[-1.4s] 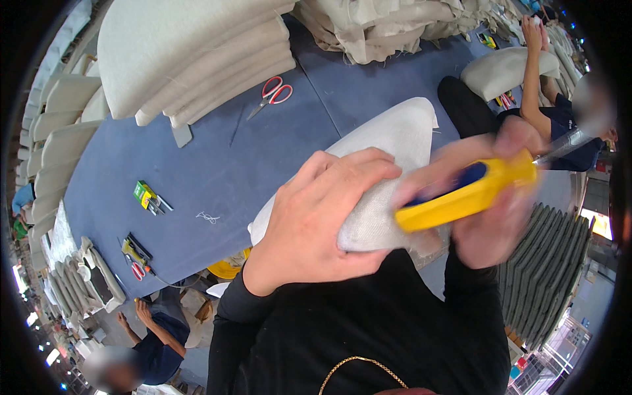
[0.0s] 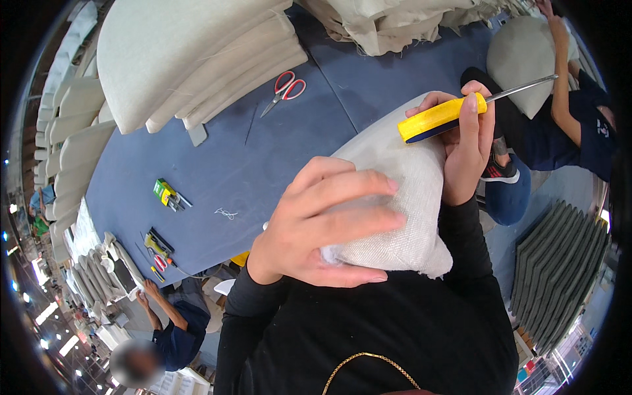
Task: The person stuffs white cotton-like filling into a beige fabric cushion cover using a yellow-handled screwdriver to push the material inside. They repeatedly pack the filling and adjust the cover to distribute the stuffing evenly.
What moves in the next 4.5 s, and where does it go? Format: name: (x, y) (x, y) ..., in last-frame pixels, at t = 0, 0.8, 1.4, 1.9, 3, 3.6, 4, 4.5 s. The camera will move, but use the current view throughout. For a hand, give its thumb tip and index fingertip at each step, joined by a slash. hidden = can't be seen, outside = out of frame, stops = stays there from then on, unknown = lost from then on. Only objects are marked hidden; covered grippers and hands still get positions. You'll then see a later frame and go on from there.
yellow-handled screwdriver: (462, 111) (470, 123) (462, 109) (459, 88) (361, 113) (278, 93) (306, 116) (363, 191)
beige fabric-covered cushion: (387, 193) (393, 199) (389, 217) (385, 188) (323, 217) (315, 224) (331, 215) (353, 244)
left hand: (380, 272)/(393, 221) (379, 283)/(400, 240) (394, 268)/(436, 246) (382, 219)/(387, 162) (334, 169)/(315, 144) (263, 129)/(274, 139) (283, 142)/(286, 165) (341, 235)/(335, 205)
right hand: (477, 96)/(459, 85) (483, 111)/(467, 94) (477, 93)/(462, 82) (471, 72)/(458, 66) (381, 288)/(350, 101) (380, 291)/(350, 244) (360, 178)/(360, 133) (396, 215)/(380, 182)

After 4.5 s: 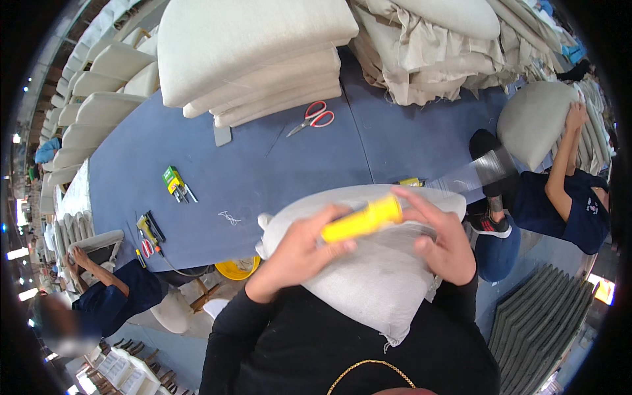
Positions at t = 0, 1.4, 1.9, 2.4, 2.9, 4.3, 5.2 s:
yellow-handled screwdriver: (380, 212) (431, 120) (424, 124) (431, 124) (432, 127) (278, 162) (330, 201)
beige fabric-covered cushion: (365, 255) (355, 218) (366, 218) (381, 205) (380, 213) (358, 181) (362, 174)
left hand: (355, 246)/(353, 221) (396, 152)/(419, 153) (384, 211)/(410, 181) (400, 226)/(419, 179) (388, 224)/(408, 171) (310, 178)/(302, 164) (335, 211)/(332, 191)
right hand: (408, 231)/(397, 206) (429, 108)/(411, 120) (445, 113)/(425, 127) (452, 112)/(431, 128) (452, 119)/(431, 134) (407, 231)/(411, 214) (422, 201)/(427, 156)

